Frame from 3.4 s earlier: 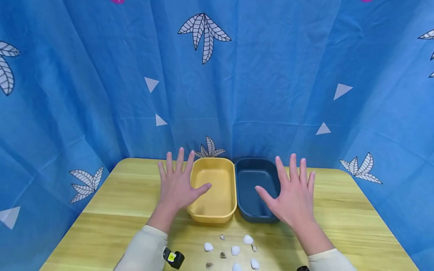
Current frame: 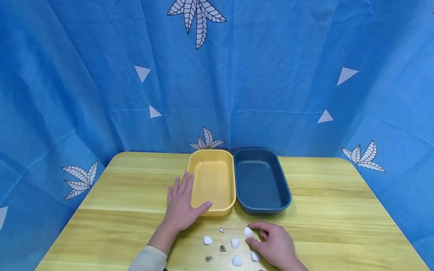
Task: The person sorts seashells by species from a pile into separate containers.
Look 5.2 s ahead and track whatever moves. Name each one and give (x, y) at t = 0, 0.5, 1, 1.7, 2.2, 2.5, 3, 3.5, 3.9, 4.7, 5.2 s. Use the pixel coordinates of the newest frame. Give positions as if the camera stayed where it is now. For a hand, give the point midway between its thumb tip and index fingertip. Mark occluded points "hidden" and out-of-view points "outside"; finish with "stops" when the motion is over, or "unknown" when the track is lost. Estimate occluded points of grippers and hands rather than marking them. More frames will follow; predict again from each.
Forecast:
white seashell: (248, 232) (248, 234) (248, 237) (247, 235) (247, 235) (247, 235) (249, 234) (247, 232) (243, 223) (232, 186) (221, 170)
right hand: (248, 233) (247, 233) (249, 236) (247, 235) (248, 235) (248, 235) (250, 234) (249, 233) (244, 224) (233, 185) (223, 169)

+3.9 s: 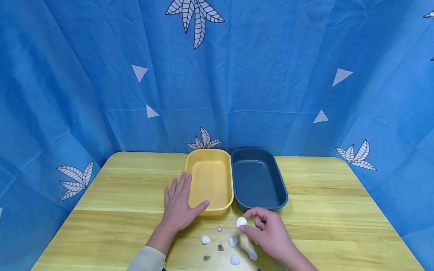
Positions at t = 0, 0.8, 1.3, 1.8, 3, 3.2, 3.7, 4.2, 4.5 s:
white seashell: (241, 222) (230, 185) (219, 169) (216, 165) (221, 190) stops
right hand: (242, 222) (231, 185) (221, 168) (217, 166) (217, 167) (218, 165) (222, 170) (231, 190) (233, 205)

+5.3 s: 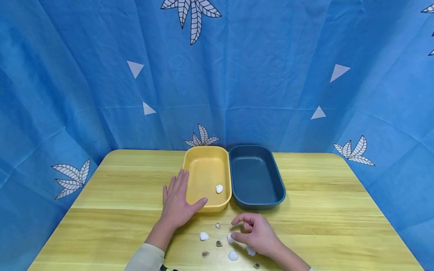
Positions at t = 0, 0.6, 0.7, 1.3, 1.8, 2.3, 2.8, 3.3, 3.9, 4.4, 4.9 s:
white seashell: (231, 239) (231, 239) (231, 239) (231, 239) (230, 234) (231, 234) (232, 232) (232, 227) (229, 217) (225, 195) (220, 177)
right hand: (232, 230) (233, 235) (233, 232) (234, 236) (233, 234) (233, 235) (234, 232) (235, 226) (232, 217) (228, 196) (223, 177)

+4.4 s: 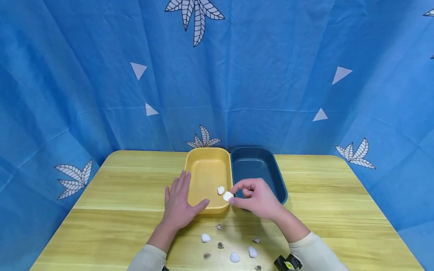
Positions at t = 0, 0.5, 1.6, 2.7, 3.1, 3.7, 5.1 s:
white seashell: (228, 196) (222, 178) (214, 161) (223, 177) stops
right hand: (231, 198) (225, 178) (217, 161) (216, 163) (220, 164) (220, 177) (214, 227)

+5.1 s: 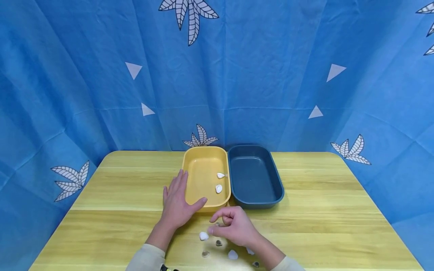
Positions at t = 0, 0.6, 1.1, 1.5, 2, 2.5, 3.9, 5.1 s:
white seashell: (203, 236) (203, 236) (203, 236) (204, 235) (204, 236) (205, 236) (210, 212) (208, 163)
right hand: (212, 225) (206, 230) (205, 233) (205, 235) (206, 237) (207, 236) (211, 211) (210, 164)

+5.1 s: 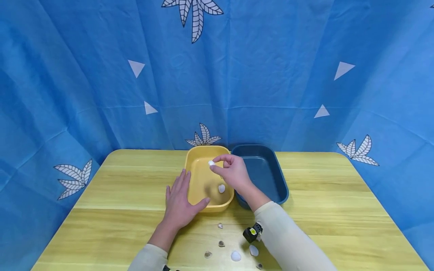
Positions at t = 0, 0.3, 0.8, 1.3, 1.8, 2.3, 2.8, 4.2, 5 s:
white seashell: (212, 163) (211, 162) (210, 163) (208, 167) (210, 182) stops
right hand: (213, 164) (213, 162) (212, 165) (211, 166) (213, 165) (221, 171) (228, 186) (255, 226) (258, 241)

